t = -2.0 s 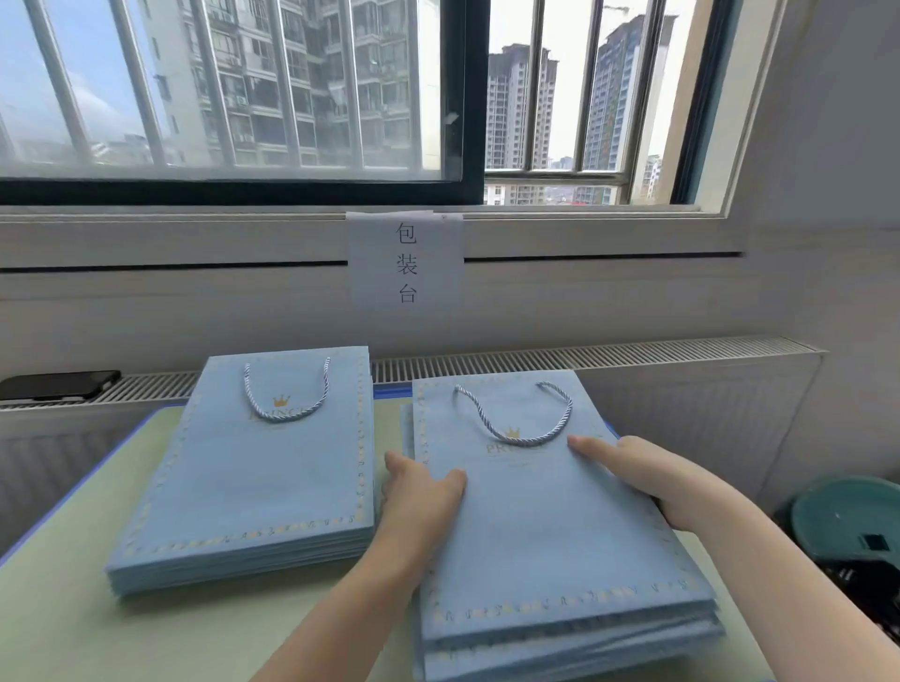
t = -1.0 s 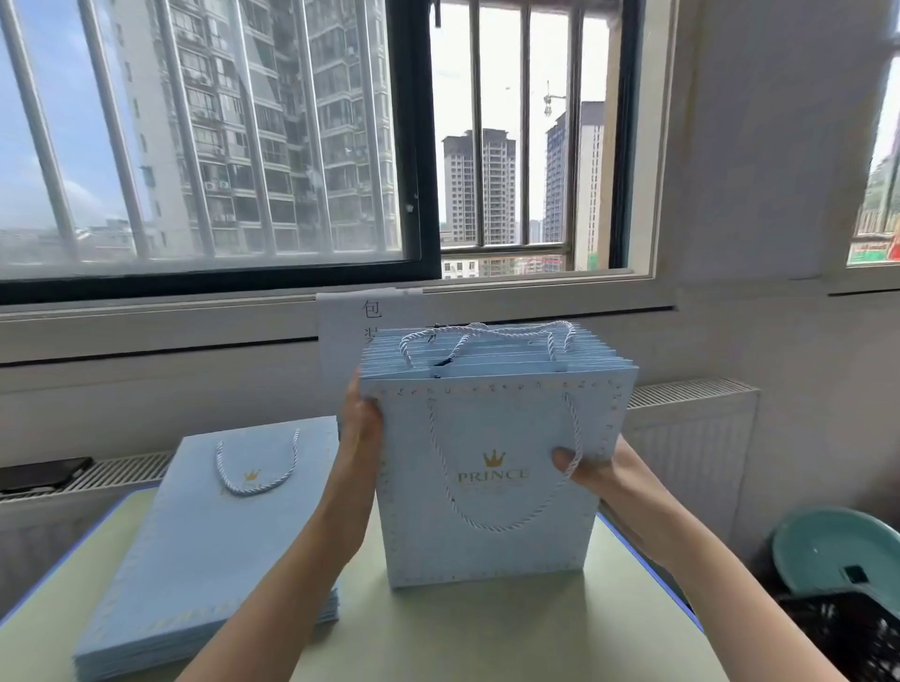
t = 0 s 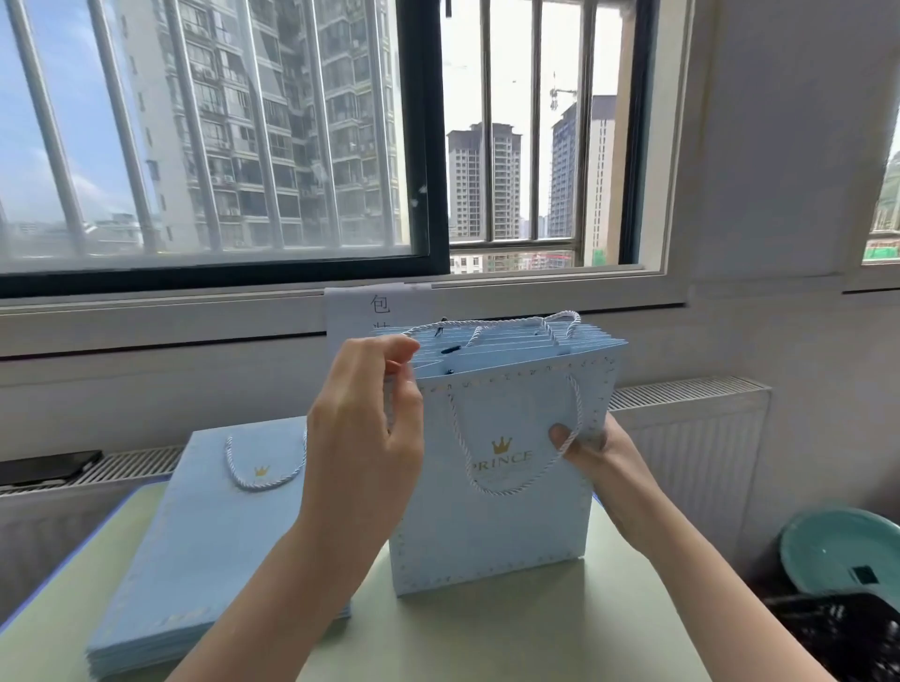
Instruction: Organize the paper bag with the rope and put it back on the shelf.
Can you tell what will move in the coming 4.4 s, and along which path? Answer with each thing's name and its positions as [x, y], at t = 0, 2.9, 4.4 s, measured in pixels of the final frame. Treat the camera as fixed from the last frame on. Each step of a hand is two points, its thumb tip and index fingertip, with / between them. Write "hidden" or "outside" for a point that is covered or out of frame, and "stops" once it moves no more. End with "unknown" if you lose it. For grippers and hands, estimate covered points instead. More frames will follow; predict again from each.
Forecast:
stack of light blue paper bags with rope handles: [499, 461] [546, 477] [476, 570]
left hand: [408, 364]/[418, 352] [454, 468]/[469, 478] [388, 411]/[384, 393]
right hand: [548, 432]/[541, 397] [611, 445]/[590, 449] [620, 454]/[592, 457]

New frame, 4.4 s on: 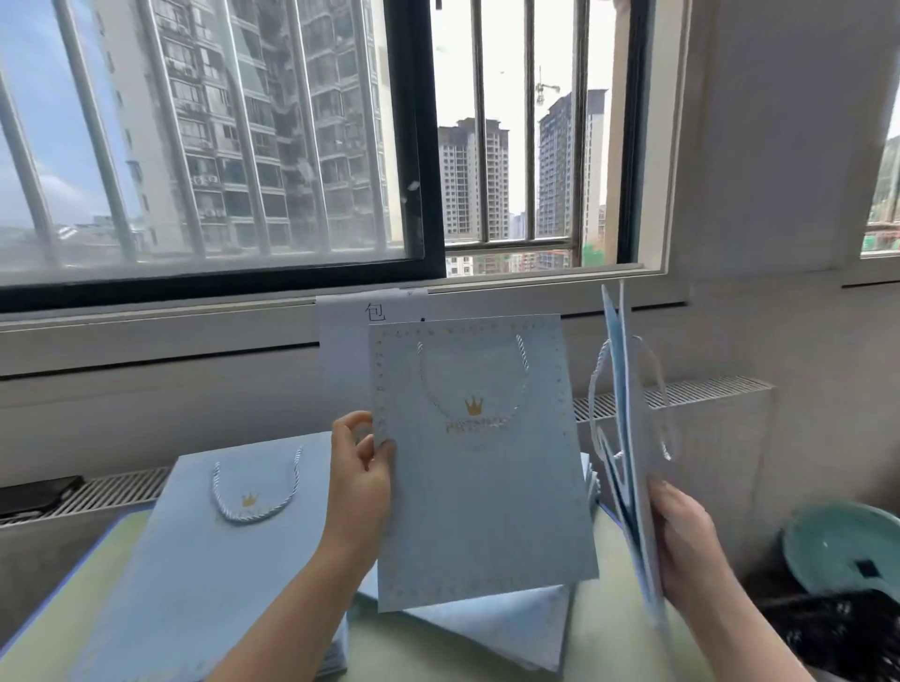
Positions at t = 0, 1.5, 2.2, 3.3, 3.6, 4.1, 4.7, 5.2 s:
stack of light blue paper bags with rope handles: [492, 612] [518, 522] [546, 471] [523, 469] [528, 472] [524, 461] stops
left hand: [390, 435]/[385, 418] [455, 487]/[432, 518] [480, 499]/[458, 441] [468, 494]/[449, 439] [474, 497]/[449, 436] [474, 484]/[446, 429] [475, 483]/[455, 433] [485, 486]/[457, 433]
right hand: [637, 472]/[606, 475] [561, 480]/[566, 481] [597, 485]/[594, 421] [596, 286]/[590, 304] [566, 341]/[572, 345] [544, 351]/[551, 362] [503, 344]/[529, 364] [508, 296]/[531, 340]

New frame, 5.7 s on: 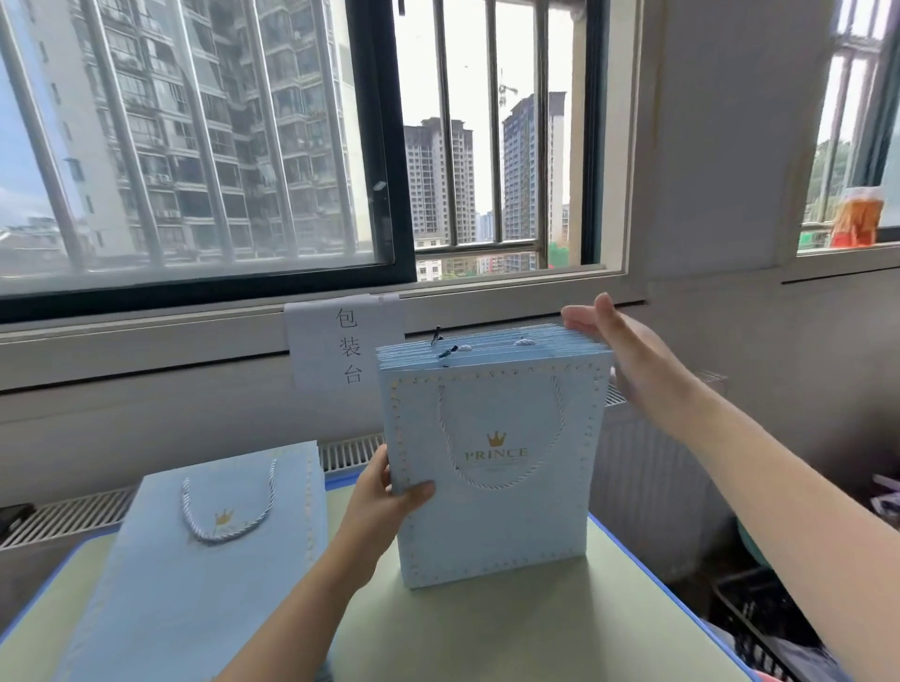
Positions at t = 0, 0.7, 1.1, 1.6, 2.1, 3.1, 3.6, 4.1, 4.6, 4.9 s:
stack of light blue paper bags with rope handles: [495, 461] [504, 460] [501, 463] [498, 462] [497, 461] [461, 445] [400, 574] [413, 489] [318, 510] [318, 498]
stack of light blue paper bags with rope handles: [208, 565] [208, 565] [208, 565] [208, 565] [208, 565] [208, 565] [208, 565] [208, 565] [133, 479] [136, 462]
left hand: [438, 488]/[424, 446] [451, 475]/[425, 419] [394, 316]/[450, 303] [435, 314]/[450, 343] [361, 382]/[387, 366] [378, 478]/[358, 421] [303, 566]/[320, 559] [186, 516]/[133, 531] [166, 565]/[174, 581] [195, 557]/[205, 566]
right hand: [590, 303]/[557, 311] [541, 479]/[531, 437] [542, 482]/[532, 432] [540, 472]/[527, 432] [537, 478]/[521, 442] [518, 465]/[519, 429] [460, 559]/[446, 550] [466, 490]/[448, 512] [361, 495]/[355, 510] [353, 477]/[357, 496]

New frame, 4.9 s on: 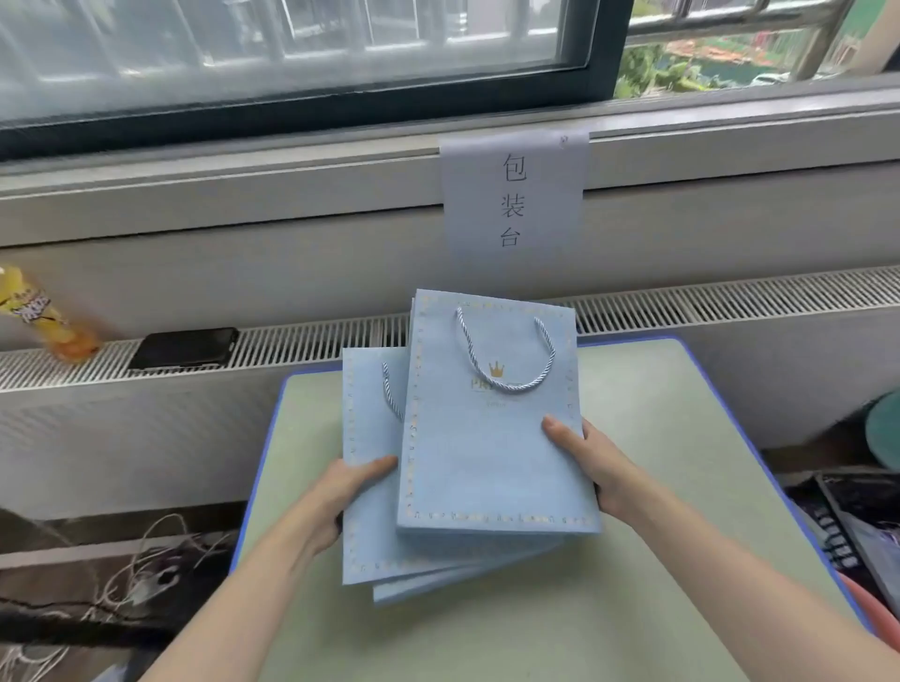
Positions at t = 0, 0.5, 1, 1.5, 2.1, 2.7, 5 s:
stack of light blue paper bags with rope handles: [495, 419] [499, 404] [535, 461] outside hidden hidden hidden
stack of light blue paper bags with rope handles: [382, 471] [366, 463] [208, 634] hidden hidden hidden hidden
left hand: [399, 460]/[402, 456] [365, 453]/[362, 434] [131, 680]/[172, 558] unknown
right hand: [536, 416]/[529, 418] [556, 403]/[546, 403] [613, 463]/[556, 448] outside/[366, 666] unknown

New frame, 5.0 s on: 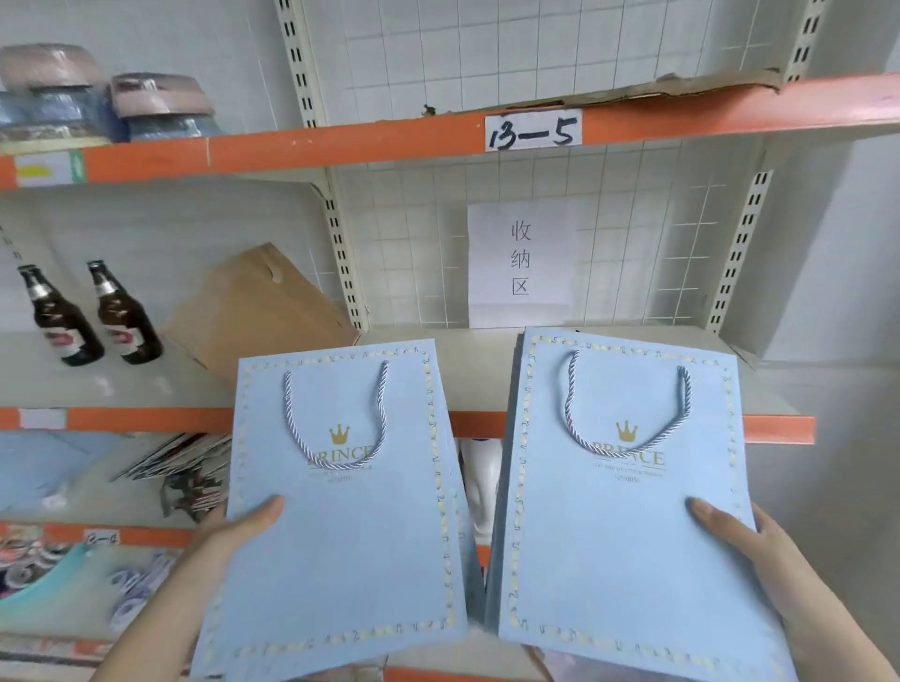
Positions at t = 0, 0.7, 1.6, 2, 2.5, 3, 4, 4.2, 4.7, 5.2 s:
stack of light blue paper bags with rope handles: [630, 499] [616, 352] [598, 338] [612, 348] [625, 345] [625, 345] [625, 345] [627, 345] [659, 343] [654, 330]
stack of light blue paper bags with rope handles: [340, 506] [464, 352] [474, 359] [469, 359] [447, 355] [449, 354] [435, 354] [435, 354] [435, 354] [450, 345]
left hand: [285, 492]/[283, 484] [439, 330]/[443, 339] [447, 350]/[452, 352] [441, 352]/[446, 348] [418, 344]/[423, 343] [420, 343]/[422, 340] [520, 329]/[529, 316] [580, 353]/[574, 357] [605, 364]/[614, 360] [400, 366]/[384, 369]
right hand: [688, 508]/[675, 491] [643, 338]/[641, 354] [621, 334]/[621, 345] [645, 346]/[642, 348] [612, 291]/[613, 280] [487, 353]/[492, 354] [649, 316]/[643, 308] [680, 355]/[693, 373] [733, 360]/[735, 367] [487, 370]/[498, 370]

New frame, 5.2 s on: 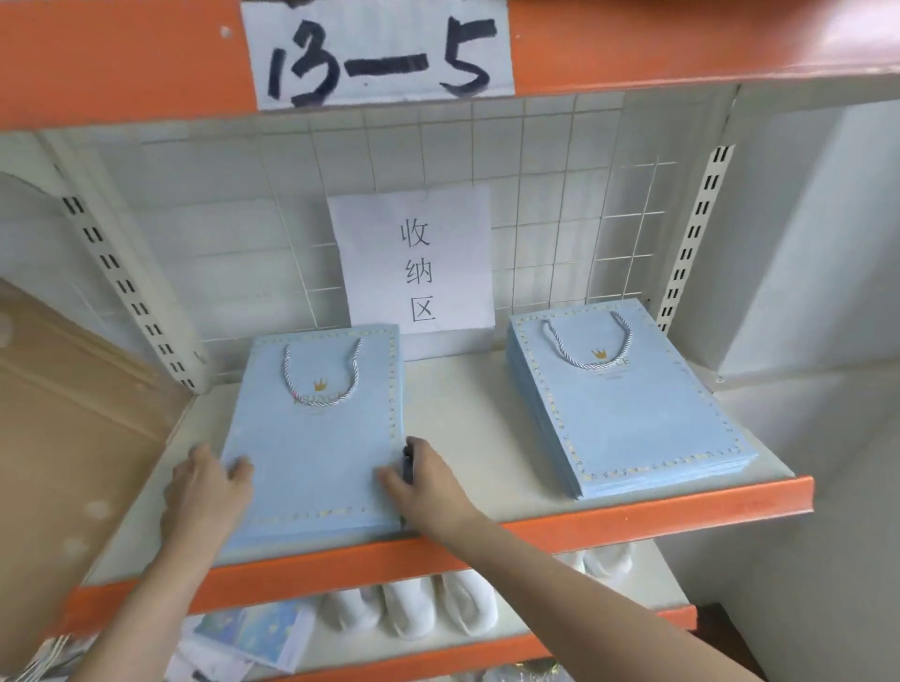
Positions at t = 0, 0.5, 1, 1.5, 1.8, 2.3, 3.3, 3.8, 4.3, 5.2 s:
stack of light blue paper bags with rope handles: [619, 399] [619, 399] [619, 399] [619, 399] [619, 399] [619, 399] [619, 399] [619, 399] [619, 399] [607, 414]
stack of light blue paper bags with rope handles: [318, 429] [272, 436] [255, 446] [255, 446] [255, 446] [255, 446] [255, 446] [255, 446] [255, 446] [270, 448]
light blue paper bag with rope handle: hidden hidden [353, 444] [459, 443] [464, 512] [464, 512] [464, 512] [464, 512] hidden hidden
light blue paper bag with rope handle: hidden hidden hidden hidden [610, 391] [533, 395] [466, 418] [448, 424] [448, 439] [446, 439]
left hand: [239, 472]/[213, 479] [202, 478]/[186, 474] [383, 470]/[340, 432] [478, 475]/[448, 437] [517, 449]/[505, 432] [450, 441]/[452, 419] [357, 456]/[356, 434] [369, 457]/[369, 435] [427, 482]/[421, 456] [228, 451]/[177, 423]
right hand: [379, 469]/[398, 456] [344, 472]/[356, 459] [550, 464]/[588, 416] [577, 490]/[593, 465] [664, 404]/[691, 391] [611, 414]/[602, 394] [543, 406]/[535, 386] [522, 424]/[523, 433] [453, 462]/[453, 441] [643, 393]/[681, 396]

